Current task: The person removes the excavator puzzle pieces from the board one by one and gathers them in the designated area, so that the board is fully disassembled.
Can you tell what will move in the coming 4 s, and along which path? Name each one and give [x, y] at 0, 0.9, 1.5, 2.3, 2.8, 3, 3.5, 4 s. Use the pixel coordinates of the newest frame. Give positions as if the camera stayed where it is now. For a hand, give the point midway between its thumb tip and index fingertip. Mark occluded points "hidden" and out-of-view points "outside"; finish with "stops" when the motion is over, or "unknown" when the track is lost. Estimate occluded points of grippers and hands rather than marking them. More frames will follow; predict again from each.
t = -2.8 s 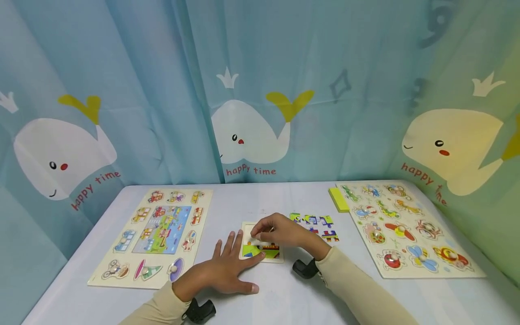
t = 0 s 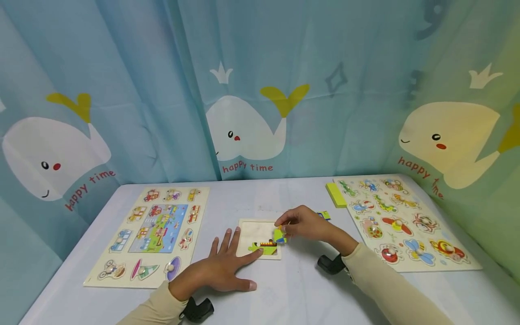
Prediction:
green and blue jigsaw corner piece: [279, 236] [296, 243] stops
right hand: [289, 228] [306, 236] [306, 239] [302, 230] [283, 230] [275, 235] [273, 239] [270, 240]

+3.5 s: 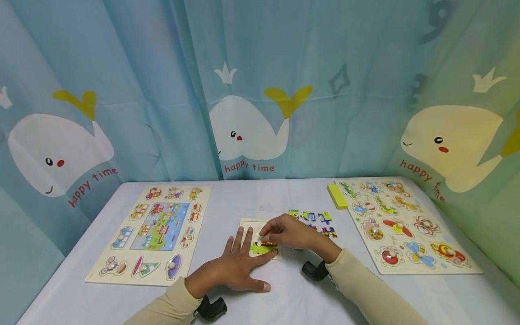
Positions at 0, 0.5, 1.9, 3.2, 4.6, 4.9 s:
lime green jigsaw edge piece: [259, 248] [259, 247] [264, 243] [309, 241] [311, 248] [311, 248]
right hand: [273, 239] [271, 240] [273, 237] [319, 236] [291, 233] [283, 237]

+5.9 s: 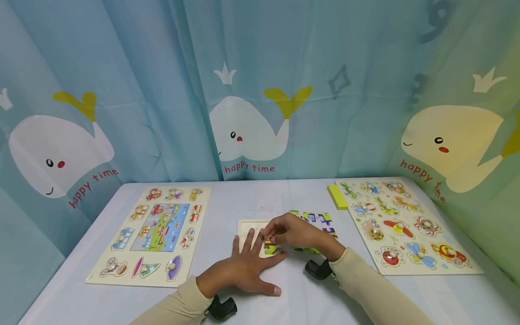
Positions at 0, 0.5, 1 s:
green, red and yellow jigsaw corner piece: [270, 246] [270, 242] [286, 238]
right hand: [278, 239] [280, 237] [295, 231]

